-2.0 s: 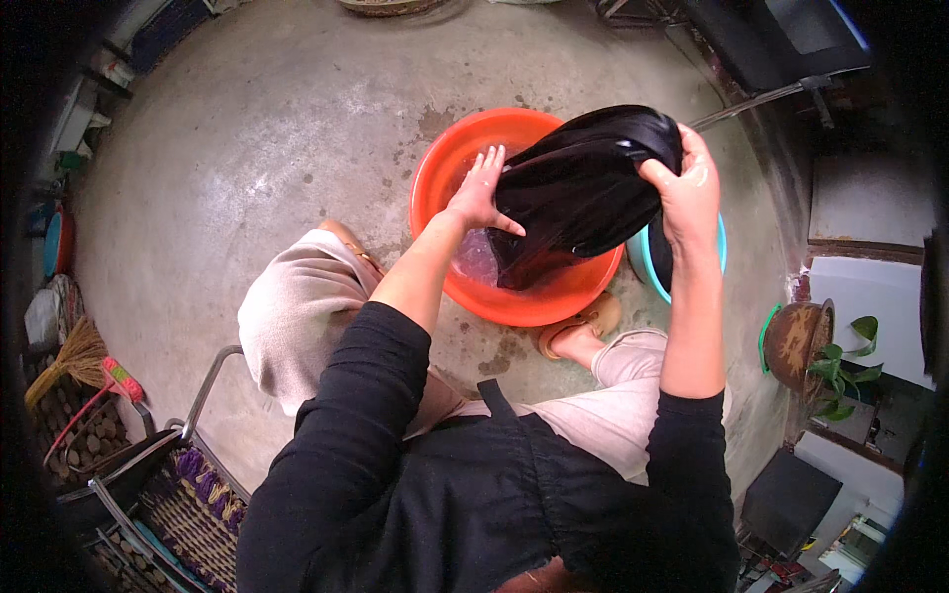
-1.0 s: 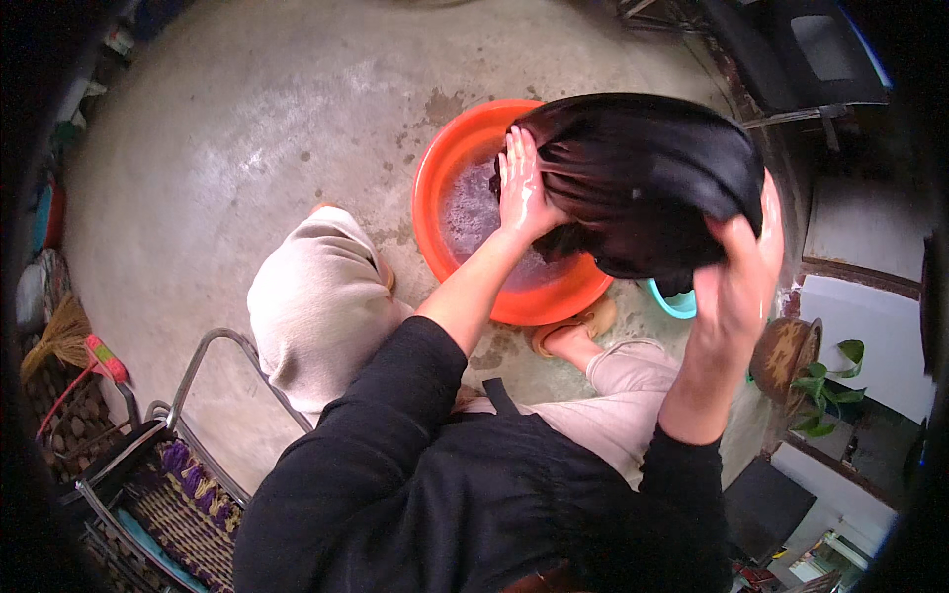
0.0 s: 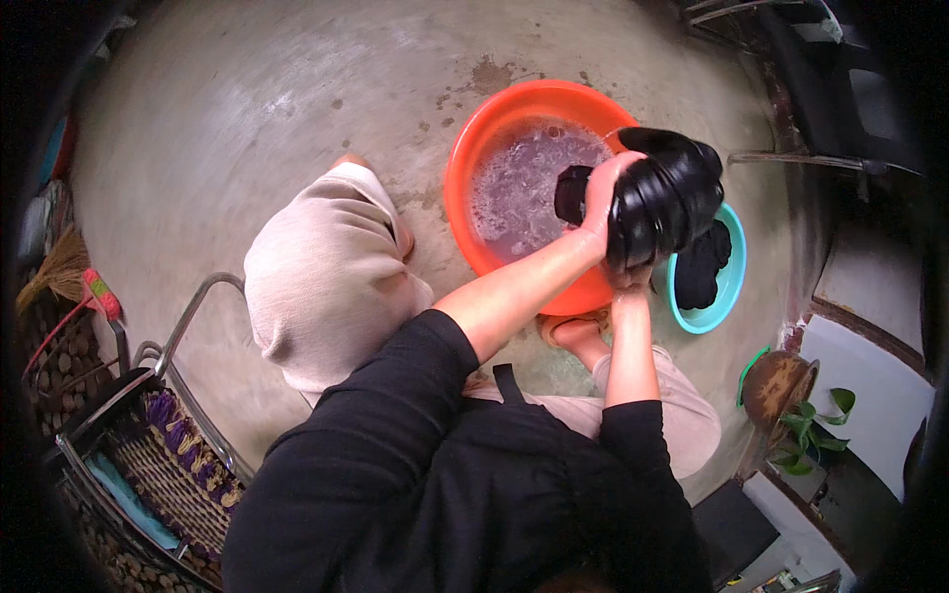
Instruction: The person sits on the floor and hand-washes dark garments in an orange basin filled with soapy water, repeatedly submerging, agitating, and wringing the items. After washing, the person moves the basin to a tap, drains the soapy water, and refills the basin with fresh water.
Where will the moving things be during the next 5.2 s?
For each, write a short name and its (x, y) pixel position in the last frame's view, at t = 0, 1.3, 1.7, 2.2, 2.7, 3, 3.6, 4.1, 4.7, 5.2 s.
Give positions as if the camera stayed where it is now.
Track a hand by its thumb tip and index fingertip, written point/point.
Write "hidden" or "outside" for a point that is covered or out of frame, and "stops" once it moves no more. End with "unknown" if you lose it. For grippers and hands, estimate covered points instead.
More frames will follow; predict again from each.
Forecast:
wet black garment: (660, 200) (605, 182) (647, 220) (622, 195) (584, 166) (712, 195) (694, 259) (705, 267) stops
left hand: (644, 175)/(652, 175) (621, 168)/(620, 174) (664, 190)/(650, 181) (634, 180)/(626, 171) (597, 164)/(609, 153) (706, 161)/(723, 173) (642, 184)/(640, 185) (586, 155)/(609, 134) (438, 157)/(443, 130) (431, 160)/(425, 141)
right hand: (598, 230)/(604, 200) (675, 219)/(647, 191) (689, 226)/(663, 196) (658, 203)/(631, 182) (569, 231)/(660, 170) (700, 245)/(765, 214) (701, 293)/(713, 279) (696, 263)/(698, 246) (636, 256)/(643, 252) (650, 242)/(654, 245)

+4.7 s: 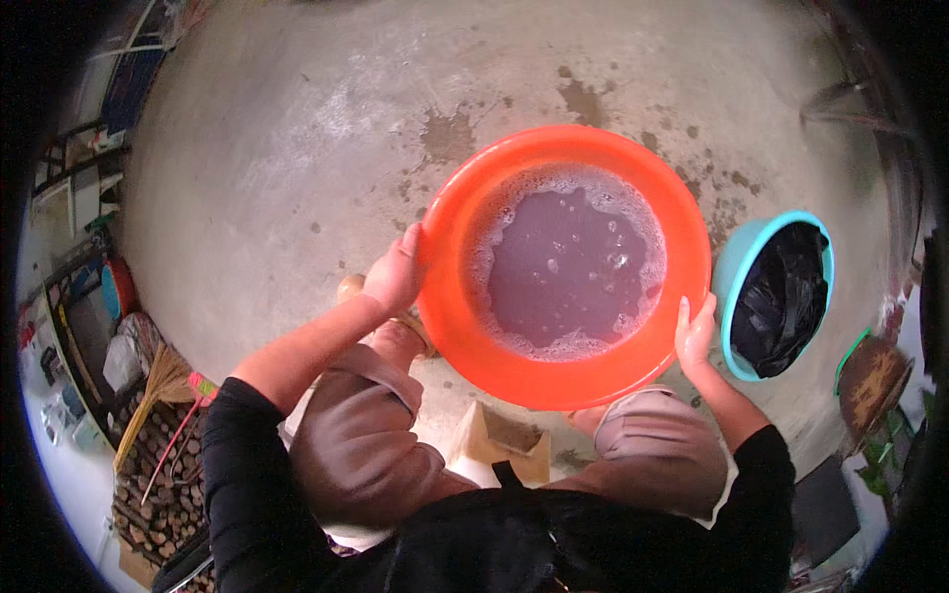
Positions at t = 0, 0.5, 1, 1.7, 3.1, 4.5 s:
large orange plastic basin: (560, 267) (549, 304) (179, 183) (78, 396) (60, 290) (70, 263)
left hand: (422, 260)/(418, 225) (413, 273)/(404, 245) (164, 306)/(156, 276) (140, 492)/(139, 481) (70, 351)/(72, 350) (60, 296)/(64, 292)

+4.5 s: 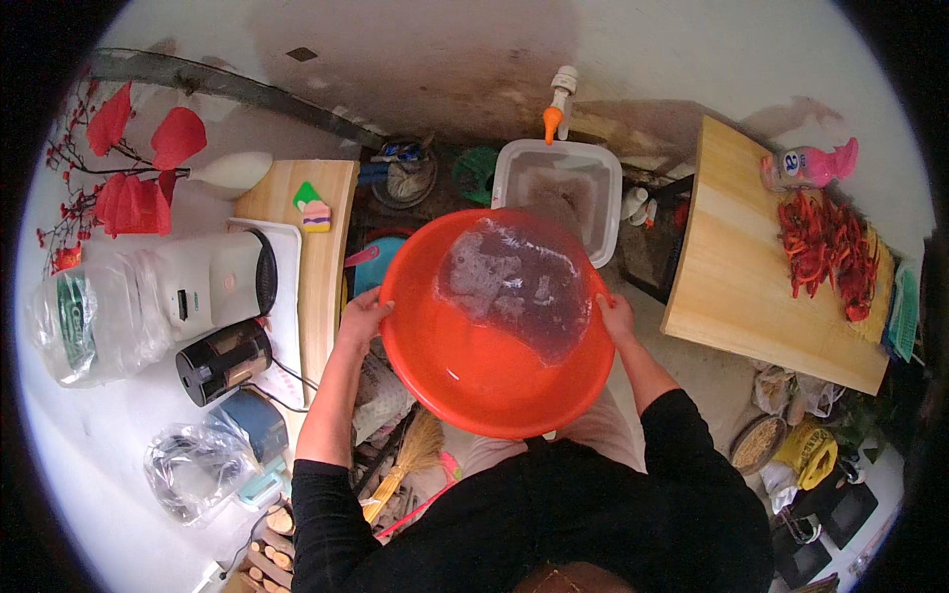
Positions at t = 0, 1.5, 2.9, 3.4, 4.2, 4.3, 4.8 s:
large orange plastic basin: (497, 323) (485, 255) (567, 250) (551, 250) (522, 249) (504, 254) (529, 270)
orange tap handle: (552, 123) (552, 123) (560, 120) (573, 129) (556, 122) stops
left hand: (391, 303)/(391, 288) (385, 166)/(372, 157) (502, 316)/(509, 312) (492, 310)/(495, 305) (457, 323)/(460, 309) (449, 329)/(453, 314) (460, 338)/(466, 325)
right hand: (597, 293)/(604, 299) (579, 281)/(590, 266) (578, 126)/(557, 105) (592, 120)/(559, 110) (570, 146)/(583, 114) (581, 179)/(594, 140) (559, 390)/(556, 369)

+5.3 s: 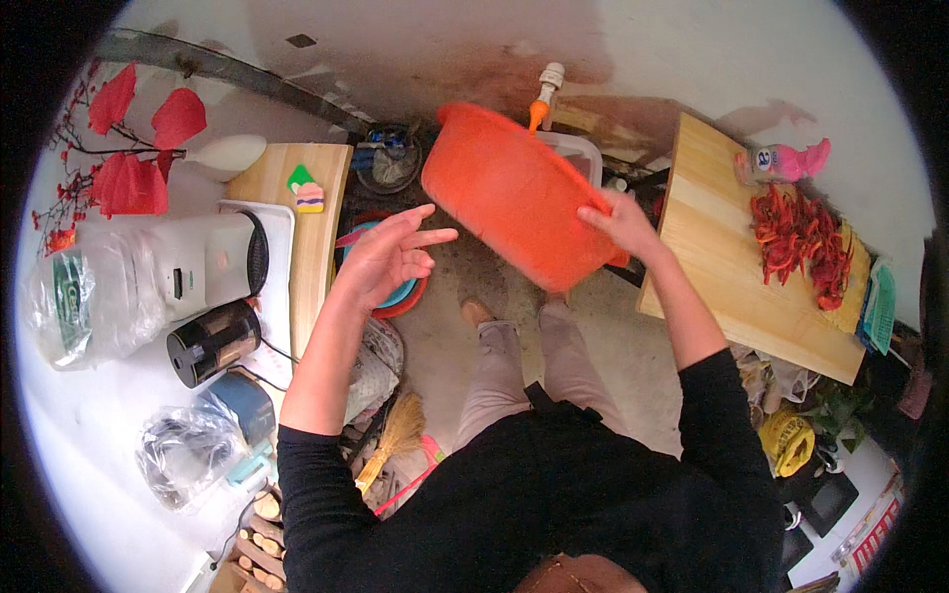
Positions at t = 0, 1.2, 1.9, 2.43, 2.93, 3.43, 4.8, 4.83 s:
large orange plastic basin: (522, 197) (519, 233) (526, 232) (527, 237) (535, 224) (531, 230) (527, 239) (527, 239)
orange tap handle: (538, 113) (550, 113) hidden hidden hidden (573, 119) stops
left hand: (409, 214)/(432, 207) (474, 304)/(473, 299) (475, 299)/(473, 295) (478, 296)/(478, 294) (485, 286)/(485, 280) (476, 291)/(475, 288) (511, 244)/(506, 218) (513, 245)/(506, 219)
right hand: (579, 211)/(579, 207) (527, 141)/(560, 115) (559, 121)/(556, 102) (565, 120)/(551, 107) (562, 124)/(538, 99) (555, 235)/(571, 218) (543, 247)/(552, 226) (543, 246)/(552, 225)

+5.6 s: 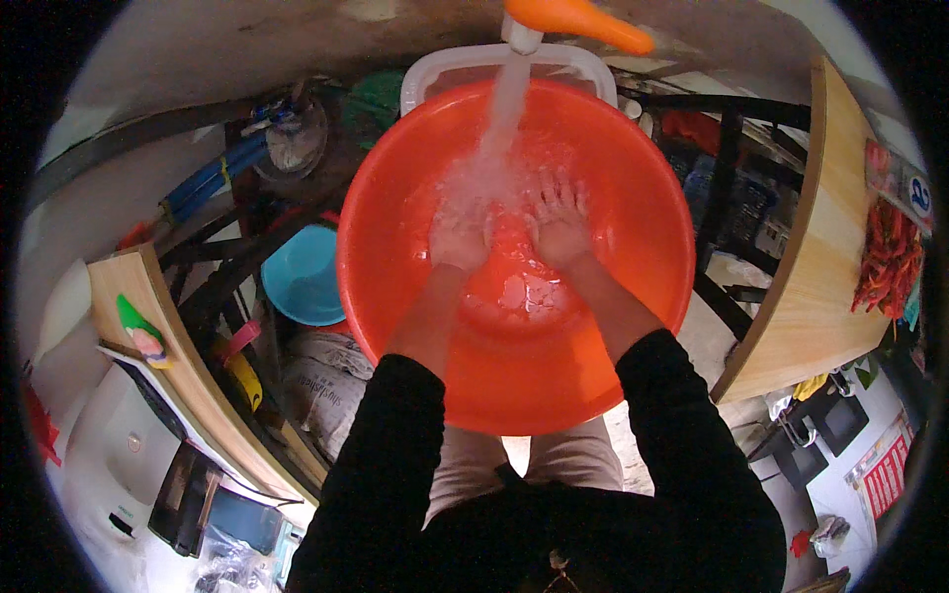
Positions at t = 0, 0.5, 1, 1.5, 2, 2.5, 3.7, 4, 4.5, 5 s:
left hand: (499, 228)/(494, 193) (509, 234)/(502, 201) (404, 244)/(425, 208) (482, 311)/(478, 277) (482, 276)/(453, 199) (481, 273)/(458, 201) (505, 259)/(510, 221) (486, 276)/(496, 257) (378, 189)/(377, 141) (420, 136)/(450, 90)

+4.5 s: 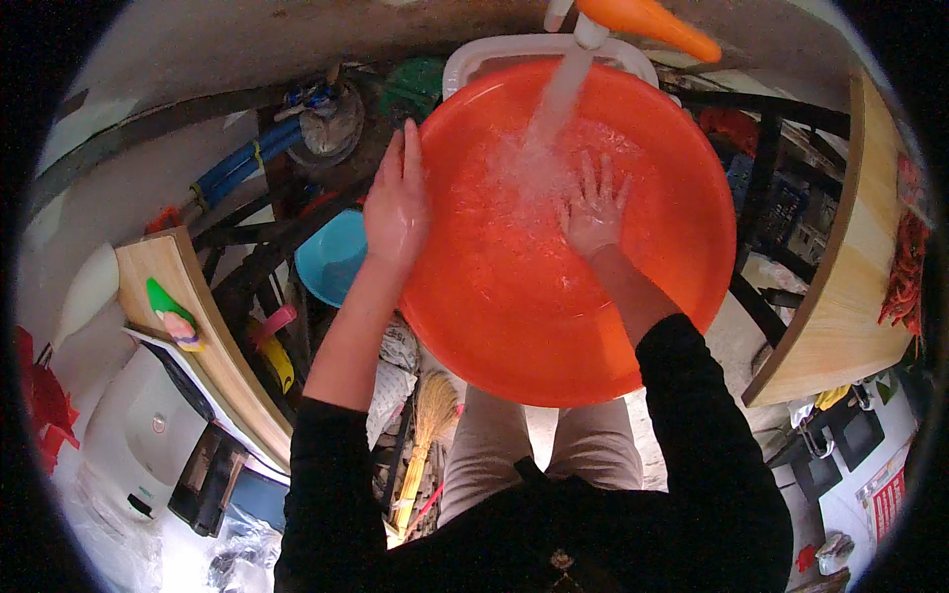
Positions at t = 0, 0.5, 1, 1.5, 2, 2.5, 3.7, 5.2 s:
left hand: (420, 175)/(420, 127) (464, 124)/(494, 78) (529, 333)/(534, 297) (530, 247)/(520, 188) (533, 229)/(534, 191) (527, 241)/(512, 191) (603, 268)/(605, 242) (421, 245)/(391, 223)
right hand: (563, 202)/(568, 172) (564, 203)/(572, 170) (562, 201)/(570, 163) (588, 183)/(596, 159) (500, 273)/(487, 248) (556, 224)/(551, 196) (555, 244)/(546, 192) (657, 200)/(673, 163)

